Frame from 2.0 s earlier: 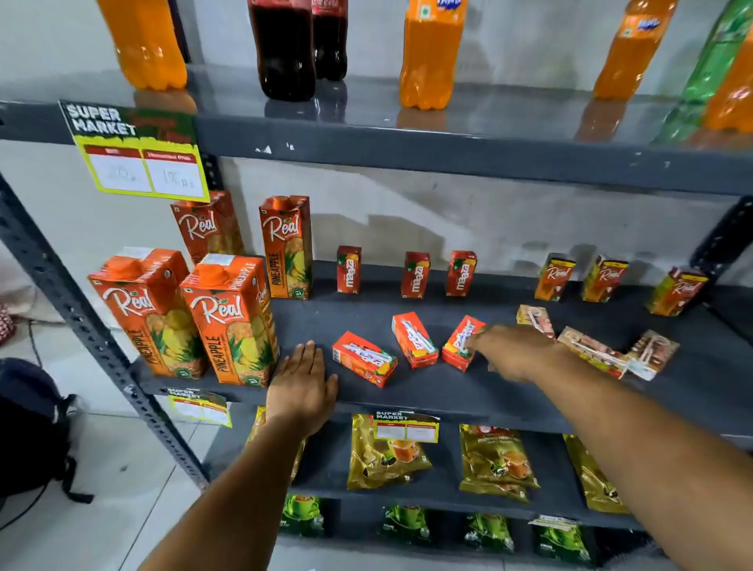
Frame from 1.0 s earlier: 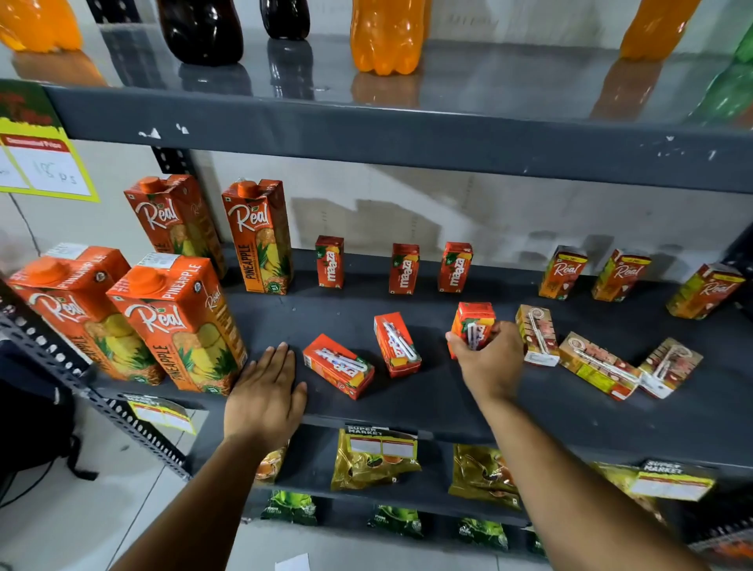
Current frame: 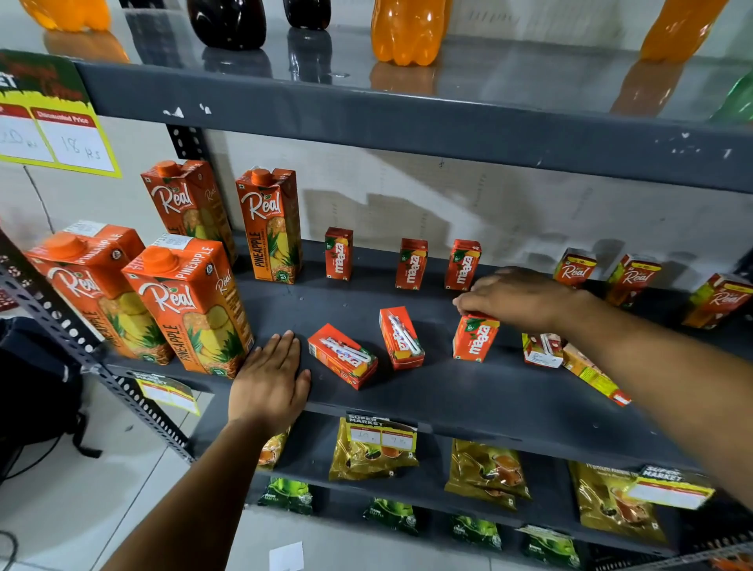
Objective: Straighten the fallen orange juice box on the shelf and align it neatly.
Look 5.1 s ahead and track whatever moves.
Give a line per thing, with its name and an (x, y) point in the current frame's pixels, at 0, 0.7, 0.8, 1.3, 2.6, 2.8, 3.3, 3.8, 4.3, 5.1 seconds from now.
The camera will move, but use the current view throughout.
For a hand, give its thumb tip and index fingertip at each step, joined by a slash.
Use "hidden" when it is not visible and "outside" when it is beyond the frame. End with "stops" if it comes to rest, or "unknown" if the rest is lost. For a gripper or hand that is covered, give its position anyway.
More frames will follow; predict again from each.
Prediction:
small orange Maaza juice box: (342, 356) (342, 356) (342, 356) (342, 356) (342, 356) (342, 356) (342, 356) (338, 349) (338, 332) (337, 328)
right hand: (469, 317)/(472, 315) (408, 366)/(429, 333) (444, 339)/(465, 301) (468, 325)/(467, 302) (405, 307)/(367, 305) (410, 317)/(388, 299) (377, 304)/(415, 292) (350, 378)/(366, 354) (345, 310)/(326, 300) (305, 302)/(347, 291)

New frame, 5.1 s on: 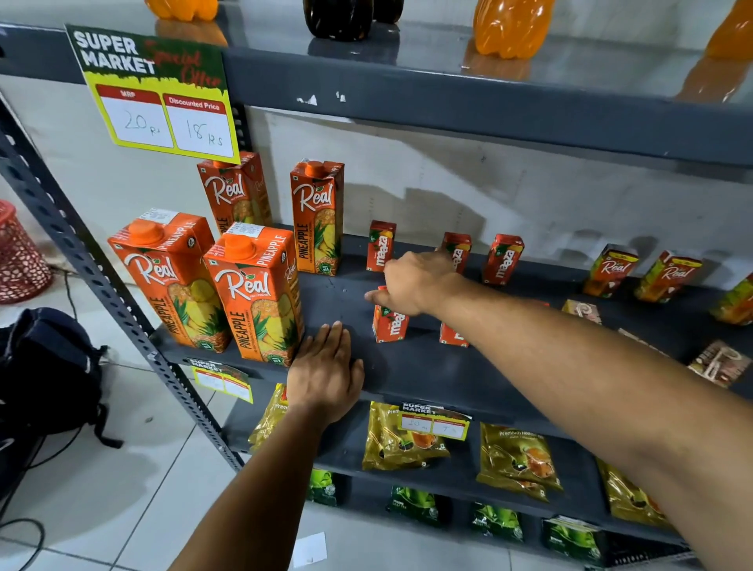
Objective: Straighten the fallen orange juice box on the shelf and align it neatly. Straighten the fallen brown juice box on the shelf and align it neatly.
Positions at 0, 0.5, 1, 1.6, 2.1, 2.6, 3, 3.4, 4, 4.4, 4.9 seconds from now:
small brown Real juice box: (719, 364) (719, 364) (736, 374) (736, 376) outside outside outside outside stops
small brown Real juice box: (641, 341) (641, 341) (641, 341) (641, 341) (641, 341) (641, 341) (641, 341) (649, 361) (700, 351) (706, 353) (715, 350)
left hand: (355, 361)/(338, 341) (364, 357)/(341, 330) (635, 417)/(599, 376) (630, 398)/(583, 360) stops
right hand: (365, 292)/(402, 282) (533, 333)/(540, 301) outside/(739, 348) (752, 375)/(719, 345) outside outside outside (698, 387)/(695, 352) (727, 337)/(696, 323) (733, 333)/(690, 319) (705, 331)/(728, 323)

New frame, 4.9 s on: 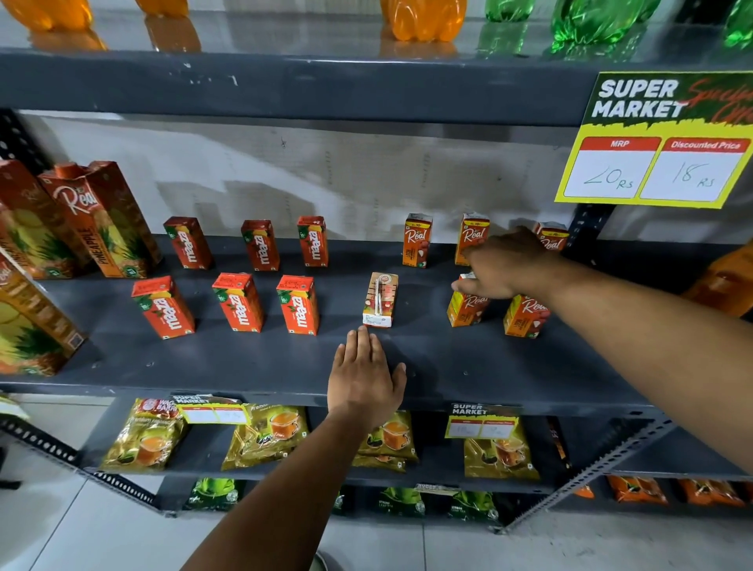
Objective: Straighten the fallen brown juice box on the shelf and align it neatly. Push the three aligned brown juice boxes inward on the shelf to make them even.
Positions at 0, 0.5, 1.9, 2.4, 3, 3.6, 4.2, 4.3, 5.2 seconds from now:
small brown Real juice box: (526, 316) (526, 316) (526, 316) (526, 316) (526, 316) (526, 316) (528, 305) (520, 301) (507, 307)
small brown Real juice box: (380, 299) (380, 299) (399, 310) (411, 310) (411, 310) (410, 309) (420, 301) (426, 298) (438, 304)
left hand: (400, 361)/(371, 329) (400, 361)/(368, 328) (399, 362)/(362, 329) (399, 362)/(362, 330) (400, 362)/(364, 330) (416, 360)/(374, 317) (432, 332)/(418, 309) (437, 329)/(423, 305) (458, 343)/(449, 313)
right hand: (449, 286)/(480, 275) (411, 299)/(390, 283) (370, 302)/(409, 293) (404, 307)/(403, 290) (416, 288)/(398, 286) (533, 273)/(512, 229) (514, 334)/(519, 309) (508, 328)/(513, 306) (478, 344)/(485, 308)

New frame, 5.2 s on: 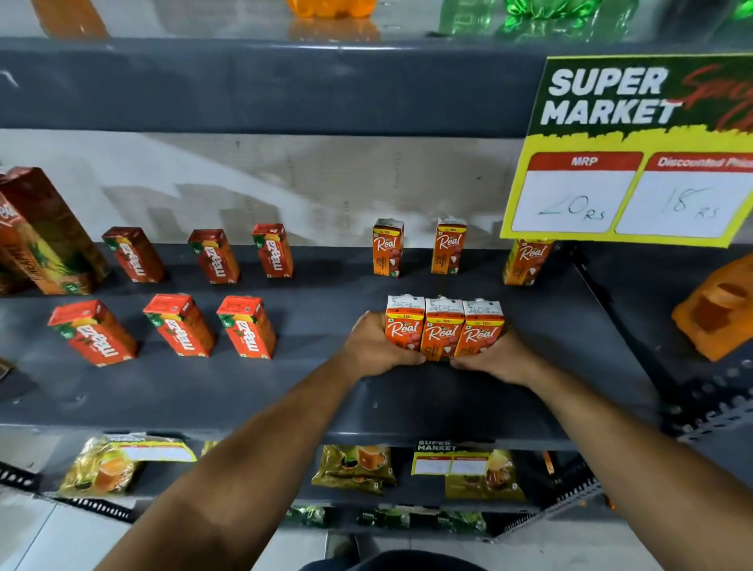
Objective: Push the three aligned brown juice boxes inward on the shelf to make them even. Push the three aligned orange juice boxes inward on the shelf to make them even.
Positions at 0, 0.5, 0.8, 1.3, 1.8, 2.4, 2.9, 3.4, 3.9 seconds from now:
small orange Maaza juice box: (247, 326) (247, 326) (247, 326) (247, 326) (247, 326) (253, 324) (222, 320) (207, 361) (203, 376)
small orange Maaza juice box: (179, 325) (179, 325) (179, 325) (179, 325) (179, 325) (179, 325) (184, 323) (162, 363) (155, 376)
small orange Maaza juice box: (93, 332) (93, 332) (93, 332) (93, 332) (93, 332) (106, 327) (161, 322) (137, 359) (127, 371)
small brown Real juice box: (480, 328) (512, 387) (513, 387) (511, 386) (507, 385) (507, 385) hidden hidden hidden
small brown Real juice box: (441, 328) (465, 381) (466, 383) (465, 383) (463, 387) (463, 387) hidden hidden hidden
small brown Real juice box: (405, 324) (420, 379) (423, 381) (422, 384) (418, 391) stops
left hand: (426, 367)/(419, 332) (445, 426)/(431, 386) (445, 427)/(433, 387) (448, 435)/(421, 363) (254, 431)/(211, 401) (122, 359)/(105, 310) (169, 350)/(177, 321) (140, 389)/(158, 359) (133, 404)/(149, 371)
right hand: (450, 368)/(458, 327) (476, 426)/(480, 396) (477, 429)/(480, 399) (480, 438)/(483, 372) (475, 538)/(472, 510) (235, 361)/(263, 306) (199, 355)/(208, 321) (179, 402)/(188, 362) (169, 417)/(186, 375)

